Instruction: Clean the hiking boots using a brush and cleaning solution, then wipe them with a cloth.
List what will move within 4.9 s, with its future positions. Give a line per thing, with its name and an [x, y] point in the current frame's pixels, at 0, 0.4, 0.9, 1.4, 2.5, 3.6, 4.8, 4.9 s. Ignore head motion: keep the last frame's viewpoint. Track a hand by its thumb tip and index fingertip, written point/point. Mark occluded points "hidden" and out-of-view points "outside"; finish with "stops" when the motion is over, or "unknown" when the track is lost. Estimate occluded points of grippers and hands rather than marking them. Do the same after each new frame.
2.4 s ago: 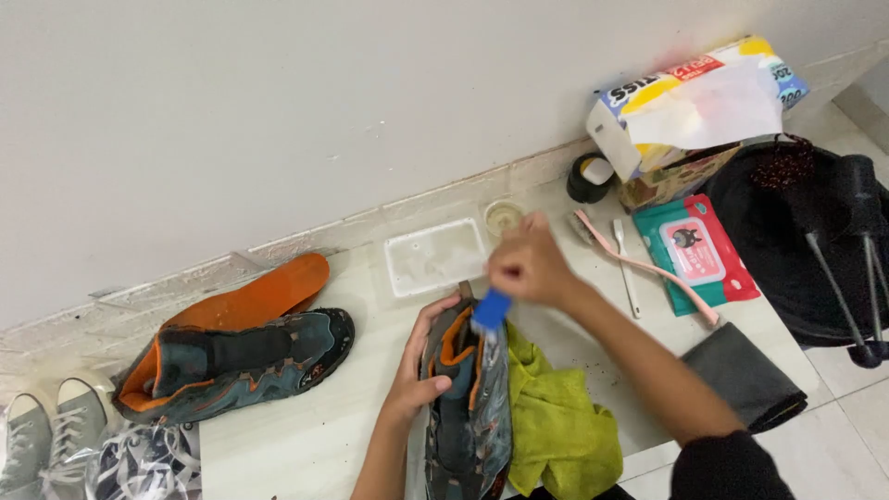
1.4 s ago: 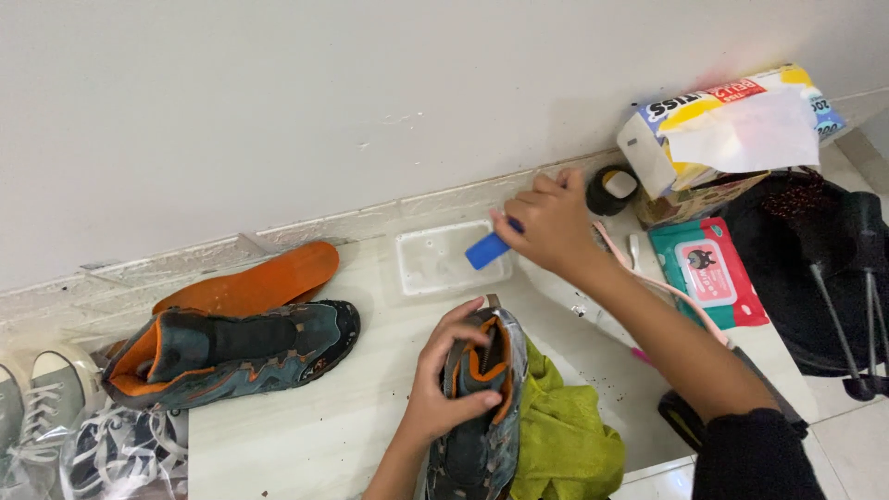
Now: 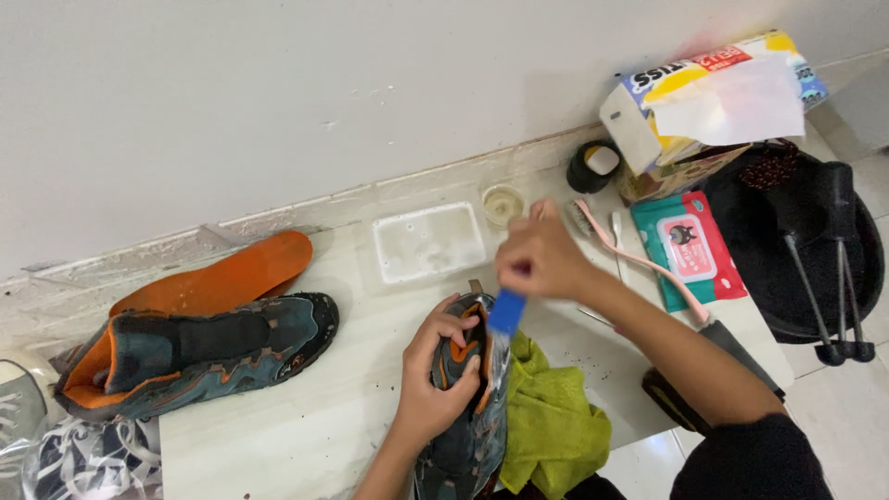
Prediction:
blue and red scrub brush: [513, 299] [511, 279] [506, 339] [506, 316] [505, 350] [526, 377] [519, 313] [512, 360]
right hand: [495, 267]/[507, 282] [494, 246]/[504, 261] [483, 302]/[498, 320] [499, 275]/[509, 294] [484, 308]/[496, 321] [495, 392]/[527, 391] [513, 289]/[520, 306] [506, 300]/[514, 322]

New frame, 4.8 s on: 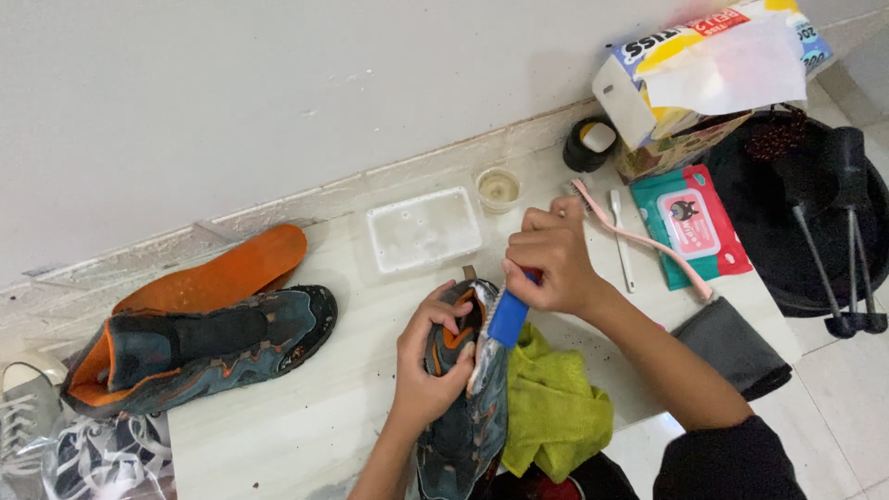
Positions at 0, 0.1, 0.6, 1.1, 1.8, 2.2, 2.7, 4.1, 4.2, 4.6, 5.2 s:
teal and orange hiking boot: [463, 394] [463, 395] [466, 395] [464, 392] [459, 394] [456, 390] [455, 392] [419, 385] [418, 386] [425, 391] [427, 389]
blue and red scrub brush: [518, 299] [512, 346] [515, 295] [509, 297] [510, 294] [512, 325] [511, 292] [453, 341] [455, 343] [469, 305] [457, 369]
left hand: [466, 346]/[454, 339] [468, 349]/[456, 340] [469, 343]/[458, 339] [469, 347]/[457, 339] [464, 347]/[453, 341] [465, 344]/[451, 339] [450, 340]/[436, 330] [380, 316]/[368, 320] [376, 311]/[364, 325] [385, 320]/[371, 326] [391, 322]/[374, 327]
right hand: [511, 275]/[519, 292] [505, 286]/[514, 308] [504, 259]/[519, 278] [501, 255]/[514, 273] [506, 257]/[517, 275] [507, 275]/[513, 292] [514, 261]/[523, 281] [431, 298]/[460, 299] [435, 311]/[464, 308] [450, 284]/[478, 285] [429, 342]/[459, 335]

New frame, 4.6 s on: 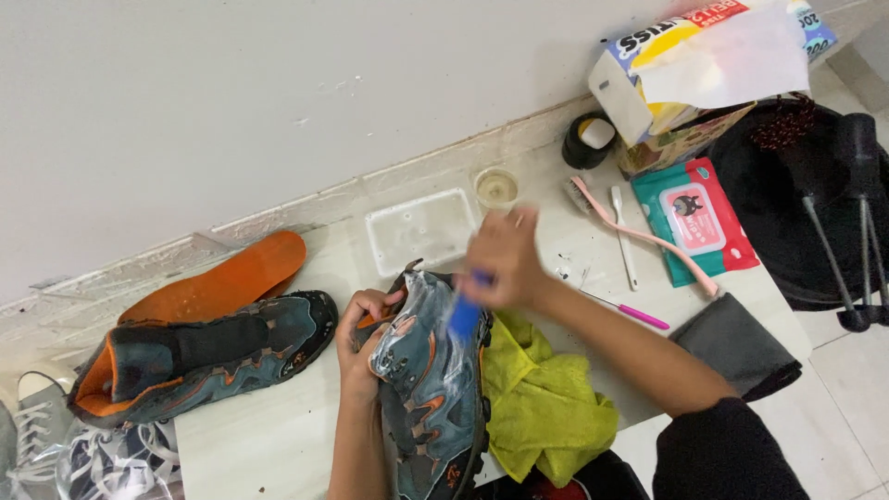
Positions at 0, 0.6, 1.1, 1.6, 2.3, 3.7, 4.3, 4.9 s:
blue and red scrub brush: [472, 301] [458, 364] [489, 285] [477, 361] [466, 300] [475, 277] [480, 342] [543, 256]
right hand: [452, 281]/[481, 281] [432, 339]/[463, 331] [476, 270]/[500, 273] [467, 326]/[489, 324] [467, 276]/[495, 277] [473, 258]/[497, 265] [483, 303]/[507, 309] [529, 234]/[556, 246]

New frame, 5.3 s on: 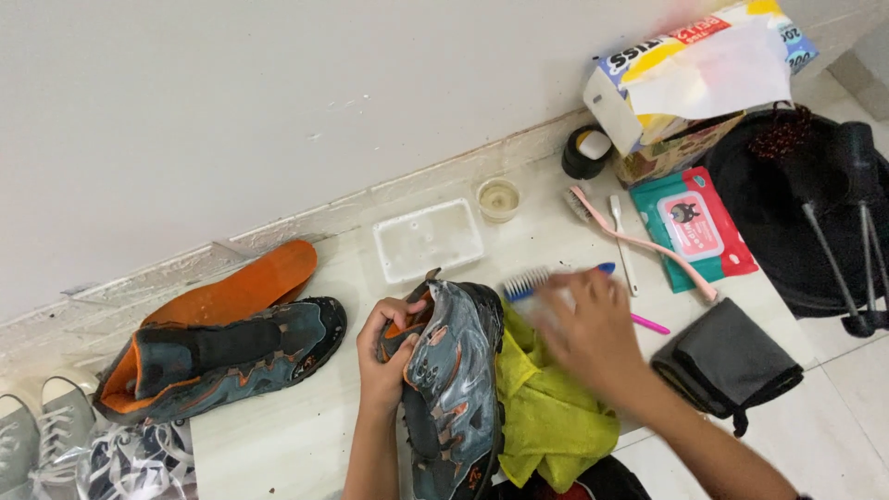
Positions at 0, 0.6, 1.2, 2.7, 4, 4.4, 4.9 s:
teal and orange hiking boot: [451, 389] [430, 389] [433, 405] [423, 388] [410, 385] [417, 385] [419, 384]
lime green cloth: [553, 411] [561, 384] [456, 350] [505, 347] [465, 406] [460, 385] [497, 373]
left hand: [415, 330]/[399, 334] [417, 338]/[401, 338] [451, 351]/[438, 326] [403, 324]/[383, 324] [380, 316]/[371, 318] stops
right hand: [539, 320]/[538, 290] [578, 383]/[570, 368] [467, 370]/[448, 327] [466, 370]/[468, 306] [458, 410]/[454, 376] [445, 388]/[436, 360] [483, 376]/[447, 353]

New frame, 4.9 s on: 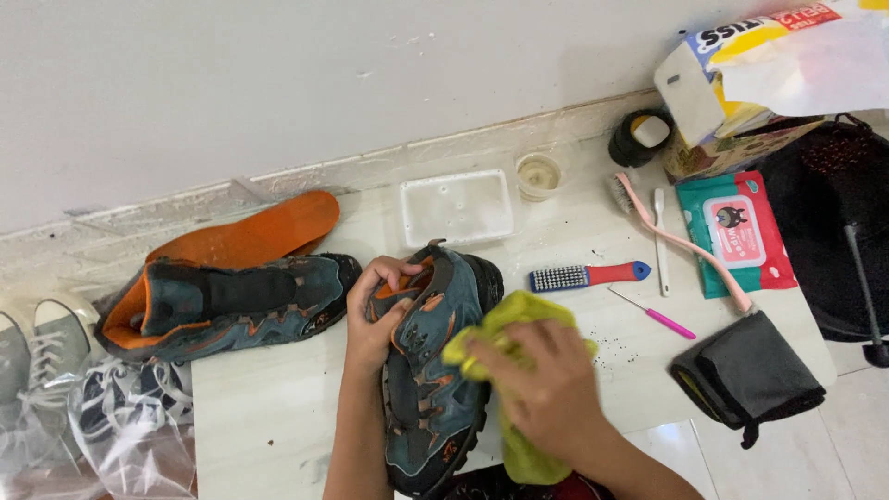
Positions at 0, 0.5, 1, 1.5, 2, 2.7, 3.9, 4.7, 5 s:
lime green cloth: [521, 368] [512, 388] [505, 396] [515, 397] [504, 402] [504, 409] [532, 338] stops
right hand: [502, 368]/[469, 340] [484, 380]/[450, 350] [481, 365]/[470, 321] [490, 374]/[468, 333] [475, 413]/[446, 361] [478, 432]/[457, 384] [457, 431]/[462, 357] [460, 420]/[460, 370] [462, 414]/[463, 366]

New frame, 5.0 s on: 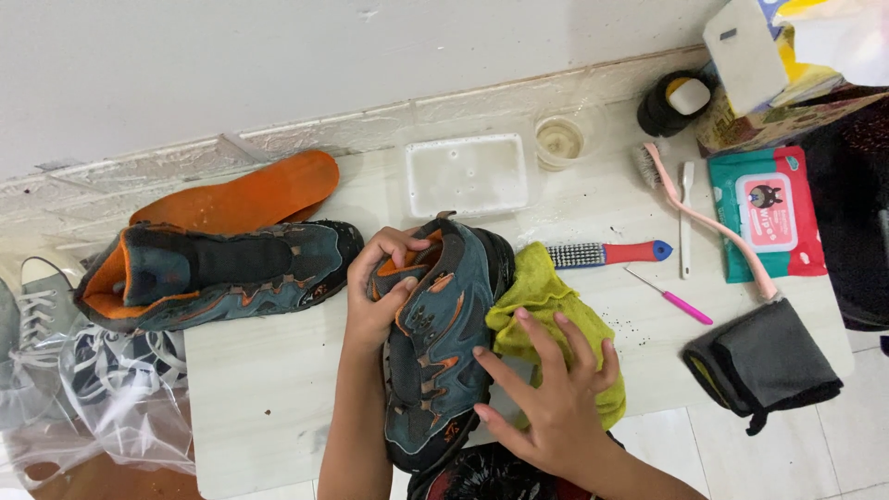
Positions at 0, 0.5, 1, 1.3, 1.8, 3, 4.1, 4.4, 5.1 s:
right hand: [475, 403]/[478, 353] [474, 401]/[478, 355] [476, 393]/[480, 355] [472, 400]/[480, 352] [470, 398]/[481, 353] [490, 374]/[496, 342] [515, 397]/[483, 379] [514, 403]/[482, 386] [520, 391]/[495, 380]

